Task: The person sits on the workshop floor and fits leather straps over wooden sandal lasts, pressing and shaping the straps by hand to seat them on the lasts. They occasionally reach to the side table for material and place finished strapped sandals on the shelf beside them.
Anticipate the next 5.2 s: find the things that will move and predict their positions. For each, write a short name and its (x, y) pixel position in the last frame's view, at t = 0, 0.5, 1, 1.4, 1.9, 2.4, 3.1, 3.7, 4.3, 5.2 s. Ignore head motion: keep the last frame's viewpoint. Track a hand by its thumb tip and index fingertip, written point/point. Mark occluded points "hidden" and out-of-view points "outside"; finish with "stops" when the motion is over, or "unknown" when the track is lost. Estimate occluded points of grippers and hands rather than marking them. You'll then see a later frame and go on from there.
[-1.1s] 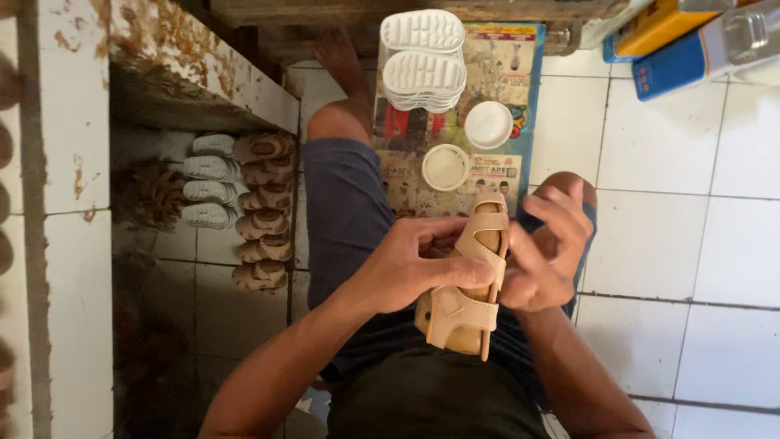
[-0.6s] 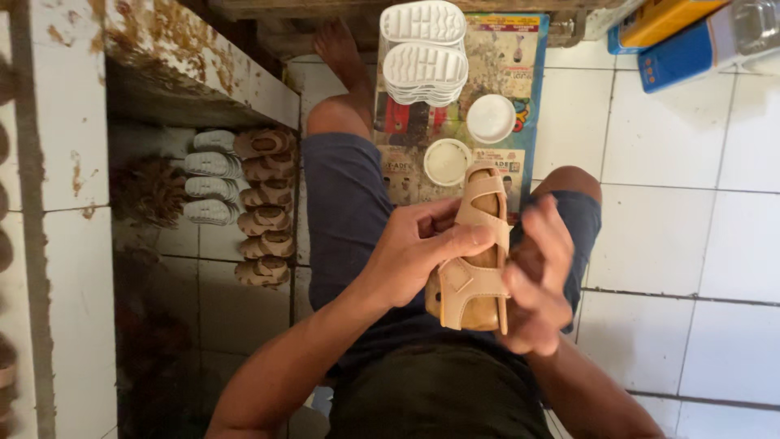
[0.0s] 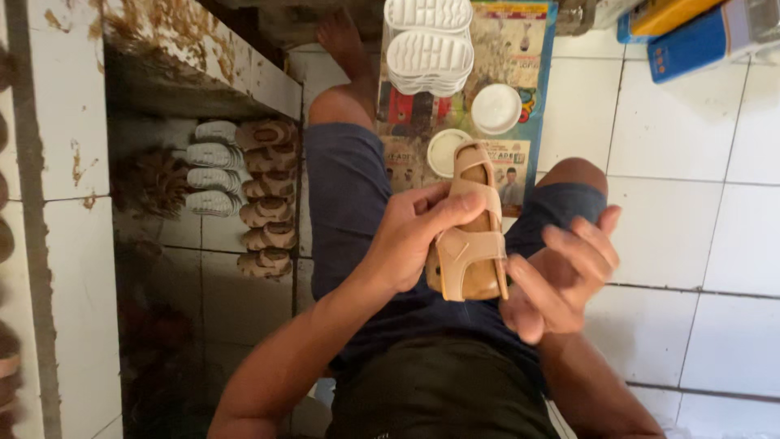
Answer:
beige strapped sandal on wooden last: (470, 227) (476, 238) (479, 254) (478, 244) (477, 245) (482, 265) (406, 235) (463, 251) (468, 268) (478, 278)
left hand: (471, 201)/(486, 197) (476, 201)/(496, 210) (482, 205)/(507, 217) (474, 206)/(504, 213) (486, 245)/(489, 199) (489, 262)/(499, 220) (388, 220)/(408, 197) (458, 234)/(476, 206) (475, 264)/(483, 218) (490, 303)/(495, 212)
right hand: (532, 338)/(509, 263) (545, 343)/(507, 260) (545, 351)/(497, 264) (528, 357)/(506, 275) (550, 368)/(511, 271) (570, 352)/(526, 274) (441, 173)/(449, 140) (516, 284)/(487, 220) (537, 329)/(500, 252) (564, 335)/(523, 251)

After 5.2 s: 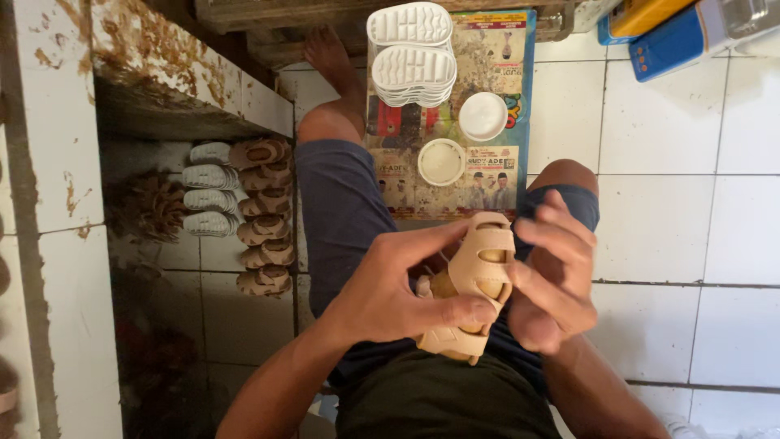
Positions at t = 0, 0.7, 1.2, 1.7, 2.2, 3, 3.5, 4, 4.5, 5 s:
beige strapped sandal on wooden last: (470, 285) (485, 273) (501, 281) (496, 276) (350, 234) (448, 229) (448, 224) (418, 190) (141, 123) outside
left hand: (482, 309)/(484, 219) (488, 331)/(485, 223) (488, 304)/(503, 231) (470, 272)/(481, 241) (291, 209)/(365, 191) (422, 203)/(441, 230) (408, 188)/(439, 213) (357, 161)/(407, 127) (185, 263)/(193, 282) (161, 252)/(168, 290)
right hand: (558, 338)/(512, 256) (588, 361)/(530, 274) (581, 369)/(539, 278) (585, 272)/(510, 213) (447, 192)/(448, 165) (463, 338)/(457, 236) (459, 323)/(459, 206) (412, 295)/(506, 164) (257, 190)/outside outside

